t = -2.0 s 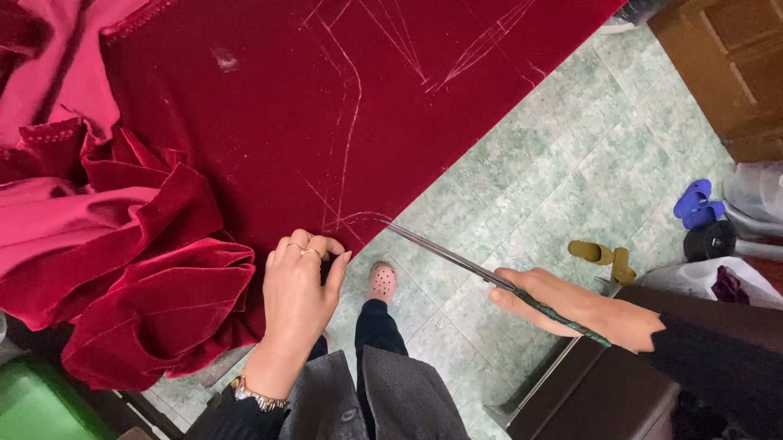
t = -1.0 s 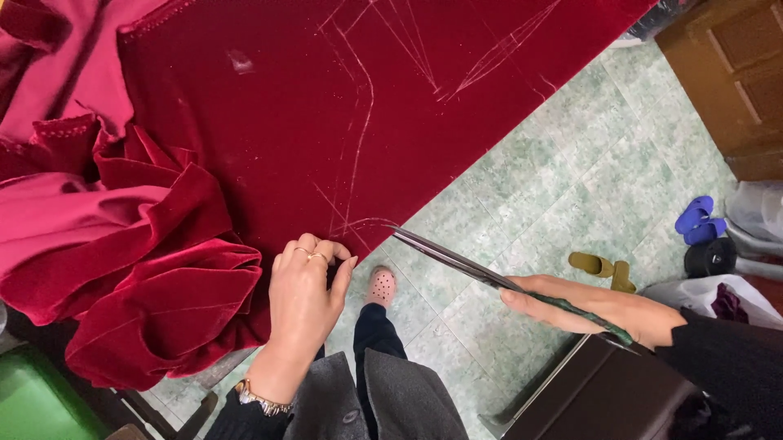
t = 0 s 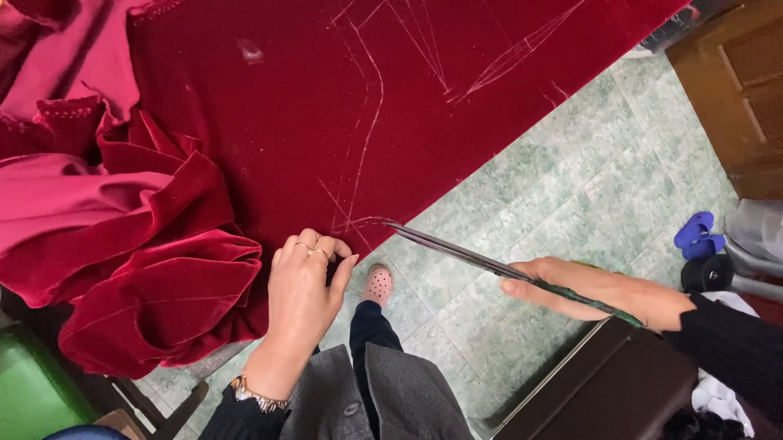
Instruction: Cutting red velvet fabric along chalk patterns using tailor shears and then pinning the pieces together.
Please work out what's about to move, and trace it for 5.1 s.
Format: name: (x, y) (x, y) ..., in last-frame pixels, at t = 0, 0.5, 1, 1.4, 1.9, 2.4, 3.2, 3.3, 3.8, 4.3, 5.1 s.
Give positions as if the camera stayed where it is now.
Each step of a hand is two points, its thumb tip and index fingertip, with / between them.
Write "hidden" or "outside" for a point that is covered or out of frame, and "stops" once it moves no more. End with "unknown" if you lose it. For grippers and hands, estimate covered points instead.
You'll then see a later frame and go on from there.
tailor shears with green-wrapped handle: (511, 273) (520, 269) (516, 240) (516, 229) (518, 225) (506, 208) (506, 200) (496, 199) (487, 192) (490, 193) (475, 196)
right hand: (502, 279)/(512, 306) (519, 285)/(512, 299) (511, 253)/(548, 268) (514, 249)/(507, 256) (523, 243)/(508, 251) (502, 229)/(519, 237) (505, 222)/(497, 205) (497, 221)/(490, 207) (490, 212)/(490, 210) (487, 214)/(521, 206) (474, 219)/(491, 223)

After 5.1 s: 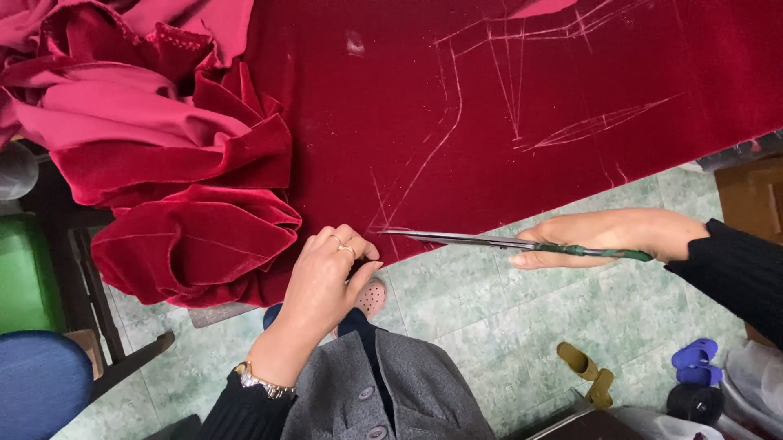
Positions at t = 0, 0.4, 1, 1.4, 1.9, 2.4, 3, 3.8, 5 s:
tailor shears with green-wrapped handle: (519, 243) (519, 243) (507, 240) (506, 239) (548, 247) (544, 240) (477, 334) (377, 391) (303, 355)
chalk-marked red velvet fabric: (387, 154) (387, 155) (386, 154) (387, 153) (387, 155) (391, 147) (390, 126) (397, 124) (388, 115)
left hand: (377, 263)/(372, 263) (379, 264)/(372, 263) (379, 266)/(367, 269) (380, 266)/(367, 267) (389, 275)/(380, 258) (383, 253)/(386, 248) (336, 248)/(336, 229) (337, 235)/(330, 220) (319, 222)/(335, 205)
right hand: (514, 265)/(524, 275) (513, 264)/(550, 267) (501, 262)/(539, 261) (500, 262)/(543, 253) (543, 271)/(562, 285) (546, 265)/(540, 264) (458, 345)/(476, 371) (386, 389)/(344, 429) (290, 339)/(268, 373)

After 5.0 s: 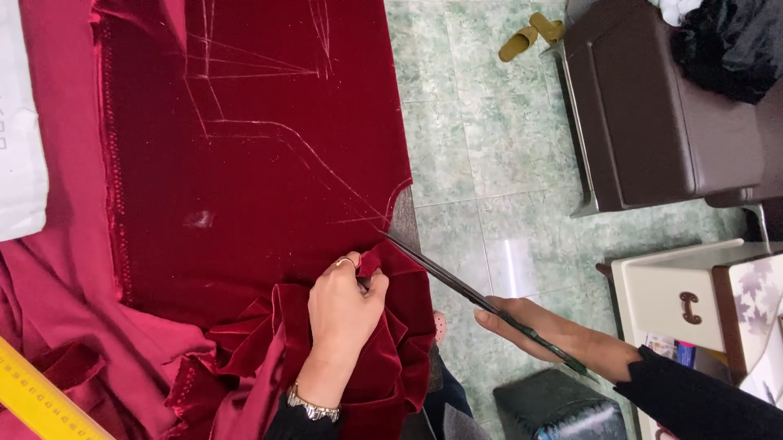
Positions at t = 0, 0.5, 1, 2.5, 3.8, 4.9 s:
tailor shears with green-wrapped handle: (487, 306) (483, 308) (483, 315) (472, 314) (435, 282) (412, 268)
right hand: (473, 314)/(496, 334) (473, 322)/(477, 332) (497, 340)/(469, 319) (479, 337)/(467, 330) (417, 285)/(457, 313) (393, 269)/(441, 292)

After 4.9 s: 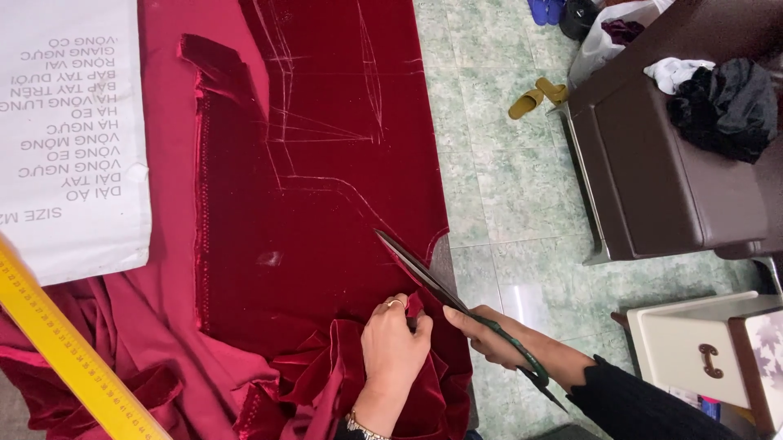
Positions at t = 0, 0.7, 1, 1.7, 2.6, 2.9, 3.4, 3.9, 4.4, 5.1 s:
tailor shears with green-wrapped handle: (458, 306) (444, 294) (446, 295) (431, 276) (433, 251) (435, 251) (442, 243) (444, 233) (449, 228) (449, 209)
left hand: (420, 316)/(409, 305) (302, 244)/(293, 226) (304, 246)/(297, 228) (306, 244)/(299, 227) (305, 244)/(299, 226) (304, 243)/(300, 228) (307, 246)/(301, 227) stops
right hand: (441, 305)/(485, 328) (427, 296)/(475, 331) (429, 294)/(468, 321) (413, 278)/(455, 305) (416, 253)/(452, 284) (420, 251)/(450, 283) (426, 245)/(466, 268) (431, 234)/(469, 258) (434, 232)/(479, 245) (433, 216)/(479, 227)

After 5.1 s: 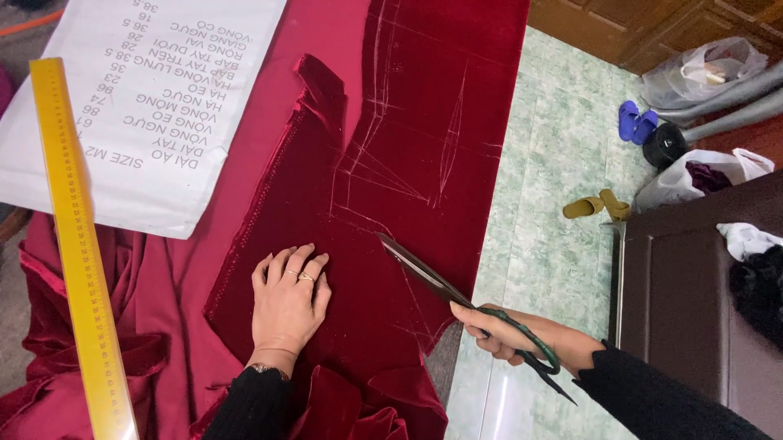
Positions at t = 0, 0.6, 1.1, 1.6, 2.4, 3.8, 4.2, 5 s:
tailor shears with green-wrapped handle: (465, 302) (469, 298) (464, 272) (467, 269) (446, 253) (430, 252) (499, 288) (466, 294)
chalk-marked red velvet fabric: (362, 264) (362, 264) (362, 264) (362, 264) (362, 264) (362, 264) (362, 264) (337, 252)
left hand: (323, 276)/(325, 258) (323, 276)/(325, 258) (321, 274)/(324, 258) (321, 273)/(324, 257) (320, 272)/(323, 256) (317, 273)/(322, 257) (339, 286)/(333, 265) (380, 369)/(380, 355)
right hand: (447, 302)/(487, 332) (452, 300)/(498, 316) (448, 278)/(488, 298) (460, 280)/(497, 296) (433, 264)/(474, 279) (413, 261)/(451, 273) (482, 297)/(507, 324) (445, 300)/(482, 316)

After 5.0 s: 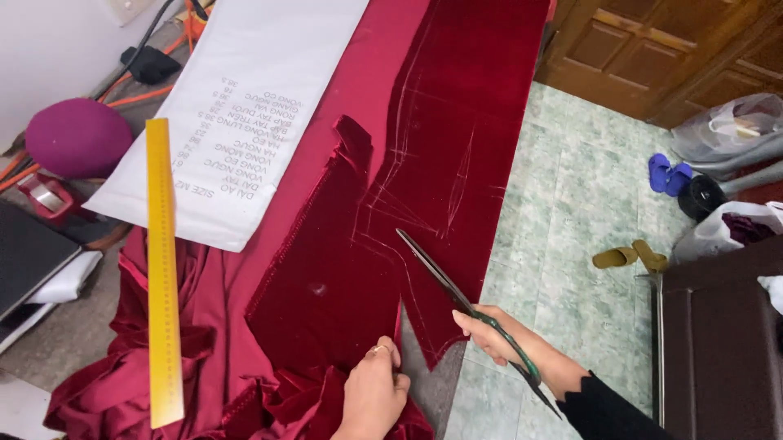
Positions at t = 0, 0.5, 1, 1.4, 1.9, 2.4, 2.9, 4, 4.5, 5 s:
tailor shears with green-wrapped handle: (467, 307) (428, 327) (415, 340) (398, 326) (373, 309) (356, 304) (396, 324) (540, 261) (508, 156) (477, 126)
chalk-marked red velvet fabric: (362, 275) (343, 272) (347, 240) (346, 237) (346, 237) (341, 234) (345, 235) (369, 222) (385, 216) (392, 235)
left hand: (393, 381)/(393, 366) (372, 385)/(376, 377) (370, 265)/(359, 265) (353, 269)/(350, 275) (339, 274)/(334, 280) (333, 272)/(323, 281) (338, 271)/(332, 281) (333, 277)/(331, 285) (353, 157)/(340, 162) (297, 188)/(286, 190)
right hand: (448, 311)/(482, 327) (414, 328)/(439, 352) (398, 346)/(420, 365) (396, 319)/(396, 359) (373, 302)/(369, 349) (357, 294)/(346, 338) (404, 313)/(391, 363) (545, 256)/(549, 293) (507, 152)/(518, 184) (474, 133)/(489, 143)

